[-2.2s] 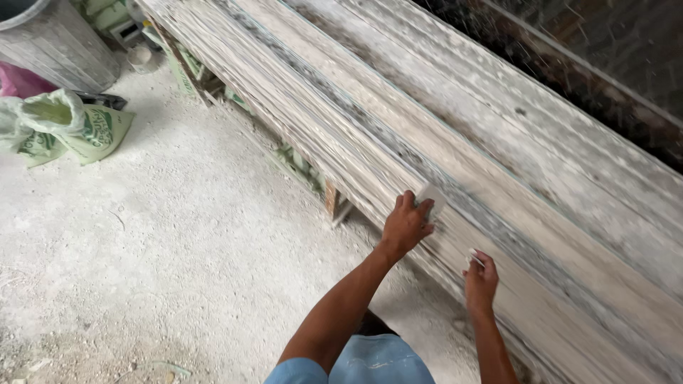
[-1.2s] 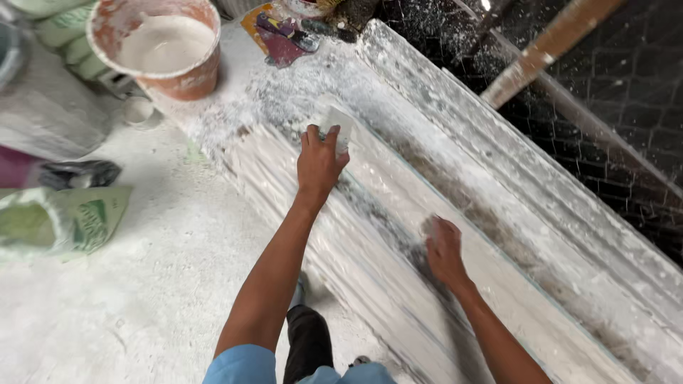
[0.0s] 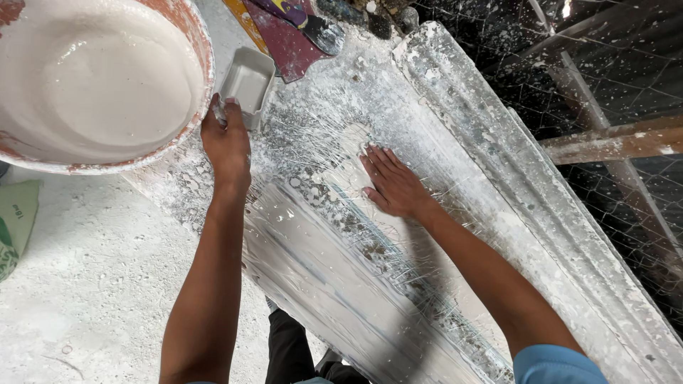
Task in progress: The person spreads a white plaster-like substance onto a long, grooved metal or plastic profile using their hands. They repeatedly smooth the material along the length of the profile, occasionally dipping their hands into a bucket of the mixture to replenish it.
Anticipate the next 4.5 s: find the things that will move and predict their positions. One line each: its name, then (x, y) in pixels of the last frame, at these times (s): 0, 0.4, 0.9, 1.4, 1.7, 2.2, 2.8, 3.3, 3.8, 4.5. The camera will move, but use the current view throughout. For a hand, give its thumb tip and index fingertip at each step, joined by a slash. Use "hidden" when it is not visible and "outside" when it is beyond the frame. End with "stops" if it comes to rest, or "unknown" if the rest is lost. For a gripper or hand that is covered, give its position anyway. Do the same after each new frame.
small white rectangular plastic container: (248, 86) (261, 99) (357, 164) stops
left hand: (229, 97)/(218, 91) (253, 114)/(215, 99) (321, 217)/(290, 187) (378, 318)/(359, 291) outside outside outside outside outside outside
right hand: (364, 185)/(365, 152) (370, 192)/(373, 159) (373, 190)/(376, 156) (456, 265)/(457, 231) (531, 345)/(529, 309) outside outside outside outside outside

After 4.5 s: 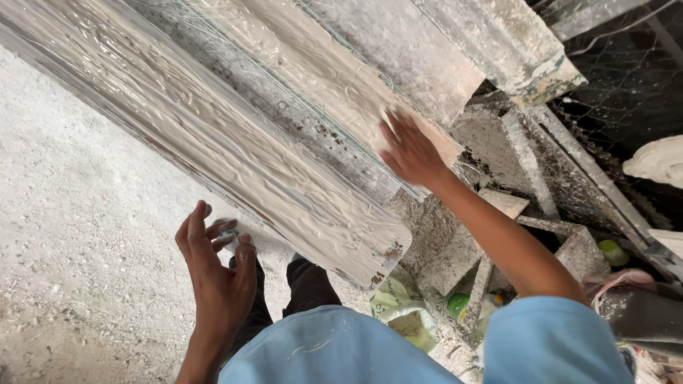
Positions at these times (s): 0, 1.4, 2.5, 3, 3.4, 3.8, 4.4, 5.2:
left hand: (244, 238)/(201, 203) outside outside outside outside outside outside outside
right hand: (379, 152)/(381, 119) outside outside outside outside outside outside outside

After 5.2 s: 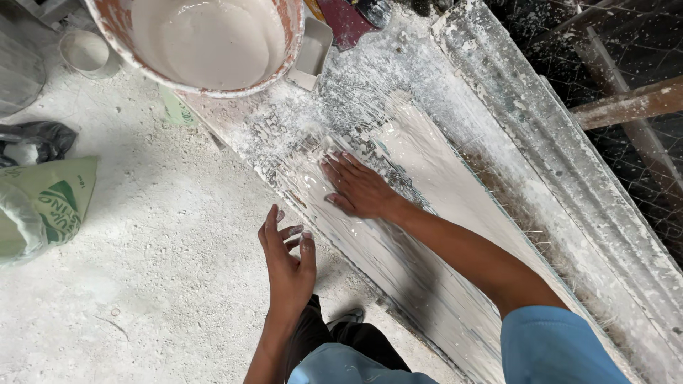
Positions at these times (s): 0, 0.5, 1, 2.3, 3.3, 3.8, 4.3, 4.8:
left hand: (308, 236)/(275, 204) (323, 293)/(287, 266) outside outside outside outside outside outside
right hand: (329, 196)/(327, 162) (352, 210)/(349, 178) outside/(521, 373) outside outside outside outside outside

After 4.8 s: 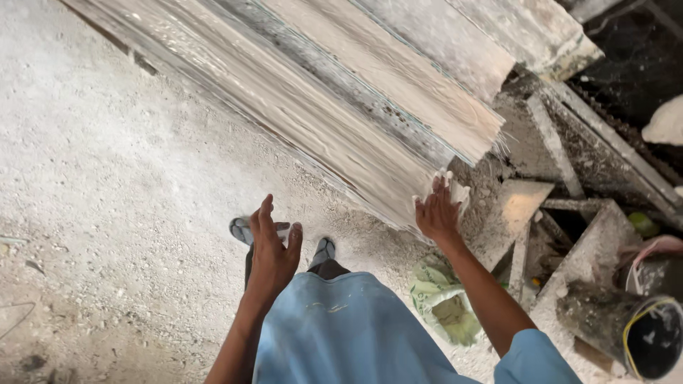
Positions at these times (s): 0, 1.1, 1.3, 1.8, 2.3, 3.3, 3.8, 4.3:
left hand: (299, 226)/(269, 196) outside outside outside outside outside outside outside
right hand: (419, 201)/(434, 197) (130, 15)/outside outside outside outside outside outside outside

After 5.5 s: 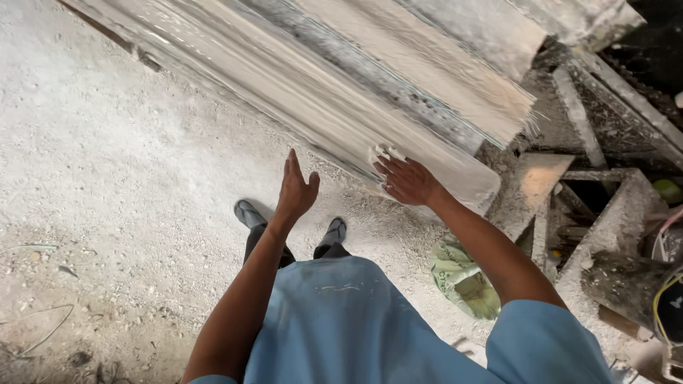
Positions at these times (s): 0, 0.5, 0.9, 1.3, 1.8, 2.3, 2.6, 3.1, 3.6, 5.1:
left hand: (316, 174)/(292, 149) (346, 202)/(319, 176) (355, 208)/(328, 180) (362, 210)/(337, 178) (269, 178)/(235, 151) (114, 94)/(76, 61) (71, 48)/(28, 5) outside outside outside
right hand: (385, 184)/(376, 160) (455, 196)/(452, 195) (489, 181)/(484, 182) (454, 206)/(474, 179) (342, 163)/(360, 116) (178, 66)/(190, 10) (79, 19)/outside outside outside outside

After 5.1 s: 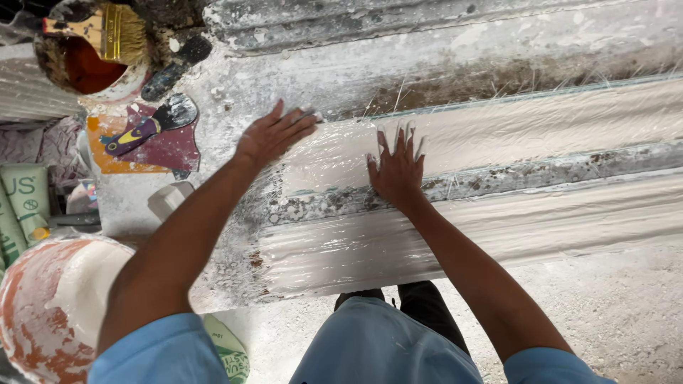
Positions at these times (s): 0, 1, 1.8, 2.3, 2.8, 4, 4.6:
left hand: (260, 126)/(315, 126) (546, 58)/(590, 49) outside outside outside outside outside
right hand: (369, 158)/(382, 128) (578, 84)/(601, 63) outside outside outside outside outside

